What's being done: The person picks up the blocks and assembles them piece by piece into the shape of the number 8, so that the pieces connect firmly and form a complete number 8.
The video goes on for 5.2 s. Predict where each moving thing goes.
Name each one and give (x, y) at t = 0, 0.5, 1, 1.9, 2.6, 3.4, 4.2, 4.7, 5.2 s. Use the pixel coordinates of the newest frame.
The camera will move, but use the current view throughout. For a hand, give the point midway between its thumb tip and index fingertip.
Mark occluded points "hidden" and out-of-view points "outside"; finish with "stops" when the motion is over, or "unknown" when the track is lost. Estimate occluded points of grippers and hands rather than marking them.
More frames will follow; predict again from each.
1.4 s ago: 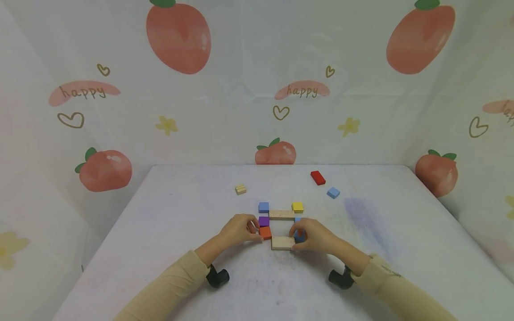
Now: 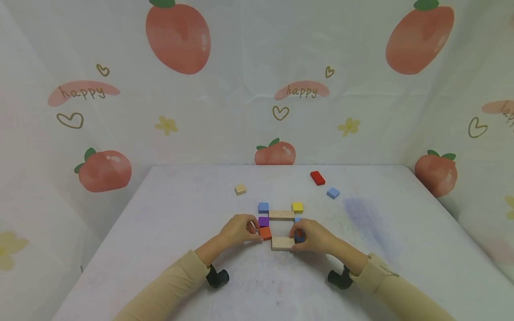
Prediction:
small blue block: (333, 193) (333, 193) (333, 193) (333, 193) (333, 192) (323, 192) (305, 194) (300, 194) (297, 195)
right hand: (290, 246) (290, 246) (300, 223) (334, 194) (335, 196) (325, 195) (306, 195) (301, 196) (297, 196)

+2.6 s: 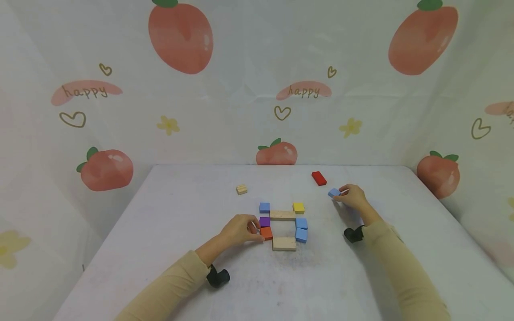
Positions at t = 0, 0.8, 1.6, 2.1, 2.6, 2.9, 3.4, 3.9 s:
small blue block: (334, 193) (324, 193) (307, 194) (302, 194) (299, 196) stops
right hand: (337, 196) (326, 195) (308, 196) (302, 196) (299, 197) stops

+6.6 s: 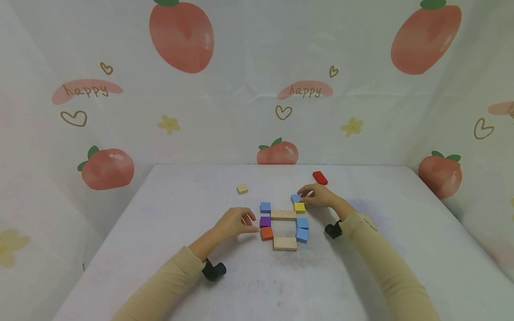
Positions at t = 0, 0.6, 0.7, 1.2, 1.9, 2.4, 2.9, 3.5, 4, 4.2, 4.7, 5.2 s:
small plain wooden block: (243, 189) (243, 189) (243, 189) (243, 189) (242, 189) (243, 188) (248, 189) (257, 192) (262, 194) (263, 195) stops
left hand: (254, 228) (240, 198) (238, 194) (234, 189) (237, 190) (236, 190) (242, 189) (251, 191) (257, 194) (258, 195) stops

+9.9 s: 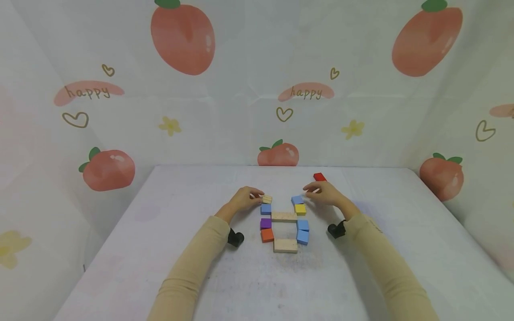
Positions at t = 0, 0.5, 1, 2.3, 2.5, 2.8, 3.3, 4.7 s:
long red block: (320, 177) (320, 177) (320, 177) (321, 179) (320, 179) (320, 180) (317, 181) (295, 183)
right hand: (304, 194) (318, 184) (324, 182) (324, 185) (324, 185) (325, 185) (323, 185) (300, 185)

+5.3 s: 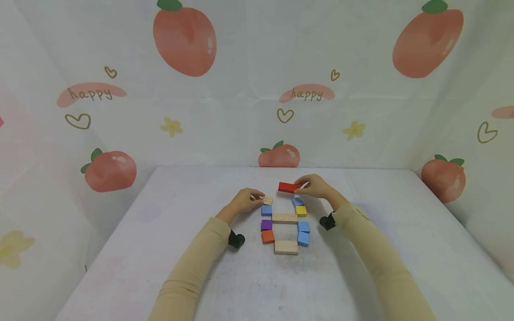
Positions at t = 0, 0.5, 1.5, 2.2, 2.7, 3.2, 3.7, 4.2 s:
long red block: (288, 187) (284, 190) (282, 195) stops

